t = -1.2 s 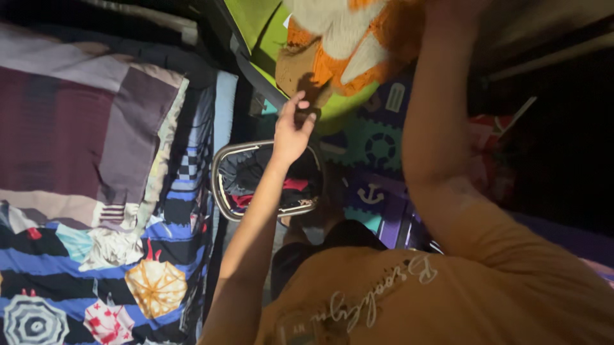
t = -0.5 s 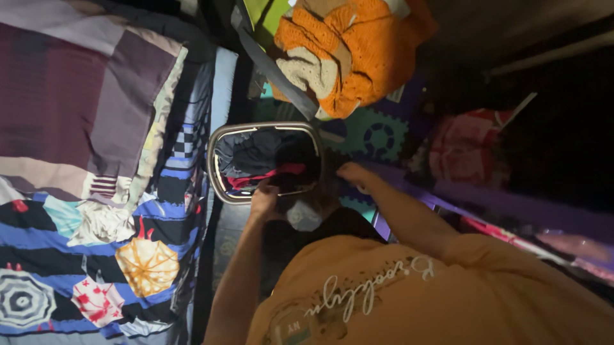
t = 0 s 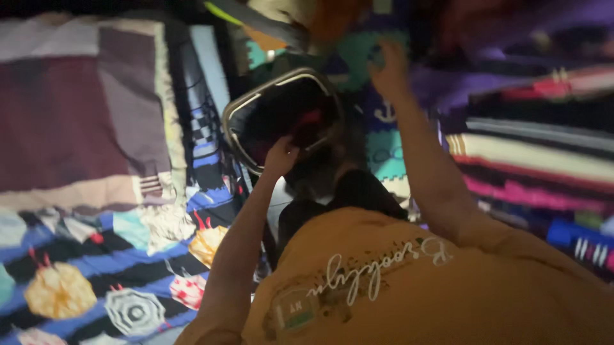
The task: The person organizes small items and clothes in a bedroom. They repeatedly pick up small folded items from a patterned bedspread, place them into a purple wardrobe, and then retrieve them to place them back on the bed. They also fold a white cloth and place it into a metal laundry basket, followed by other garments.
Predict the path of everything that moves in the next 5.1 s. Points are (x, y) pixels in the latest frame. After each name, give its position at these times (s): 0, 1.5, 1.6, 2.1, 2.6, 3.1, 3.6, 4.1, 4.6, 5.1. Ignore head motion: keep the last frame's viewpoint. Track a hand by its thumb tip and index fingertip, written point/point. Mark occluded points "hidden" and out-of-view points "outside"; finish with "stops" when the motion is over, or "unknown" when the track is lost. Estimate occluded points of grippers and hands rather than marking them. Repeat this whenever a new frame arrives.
metal-rimmed laundry basket: (283, 120) (278, 102) (278, 102) (278, 102) (278, 102) (278, 102) (278, 102) hidden hidden hidden
purple wardrobe door: (508, 62) (508, 62) (508, 62) (508, 62) outside outside outside outside outside outside
left hand: (300, 148)/(295, 137) (329, 199)/(327, 184) (325, 196)/(324, 182) (401, 161)/(409, 147) (489, 11)/outside (568, 16)/outside (545, 23)/outside (611, 106)/outside outside (551, 269)/(612, 256)
right hand: (371, 68)/(376, 49) (354, 196)/(352, 179) (355, 190)/(356, 173) (488, 340)/(502, 340) outside outside outside outside outside (564, 274)/outside

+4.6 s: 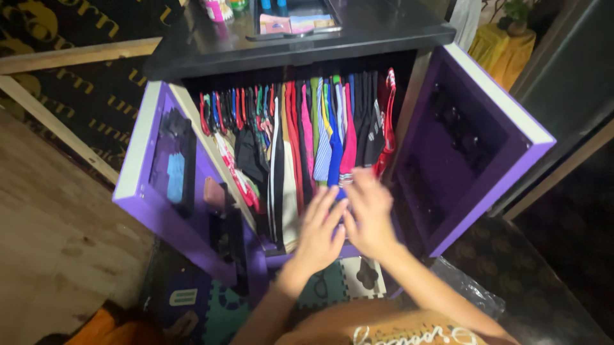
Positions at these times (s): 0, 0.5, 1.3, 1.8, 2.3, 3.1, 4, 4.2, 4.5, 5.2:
purple wardrobe door: (182, 187) (182, 187) (224, 165) (247, 161) (247, 121) stops
purple wardrobe door: (465, 153) (465, 153) (397, 141) (362, 156) (370, 114) (373, 102) (372, 105) (367, 110) stops
left hand: (335, 226)/(332, 199) (338, 240)/(319, 212) (265, 206)/(229, 195) (301, 178)/(274, 153) (317, 142)/(301, 122) (315, 157)/(312, 145) (314, 165)/(314, 147) stops
right hand: (351, 208)/(354, 181) (335, 238)/(346, 203) (377, 178)/(395, 155) (332, 150)/(334, 127) (324, 134)/(325, 106) (313, 139)/(316, 120) (315, 161)/(318, 135) stops

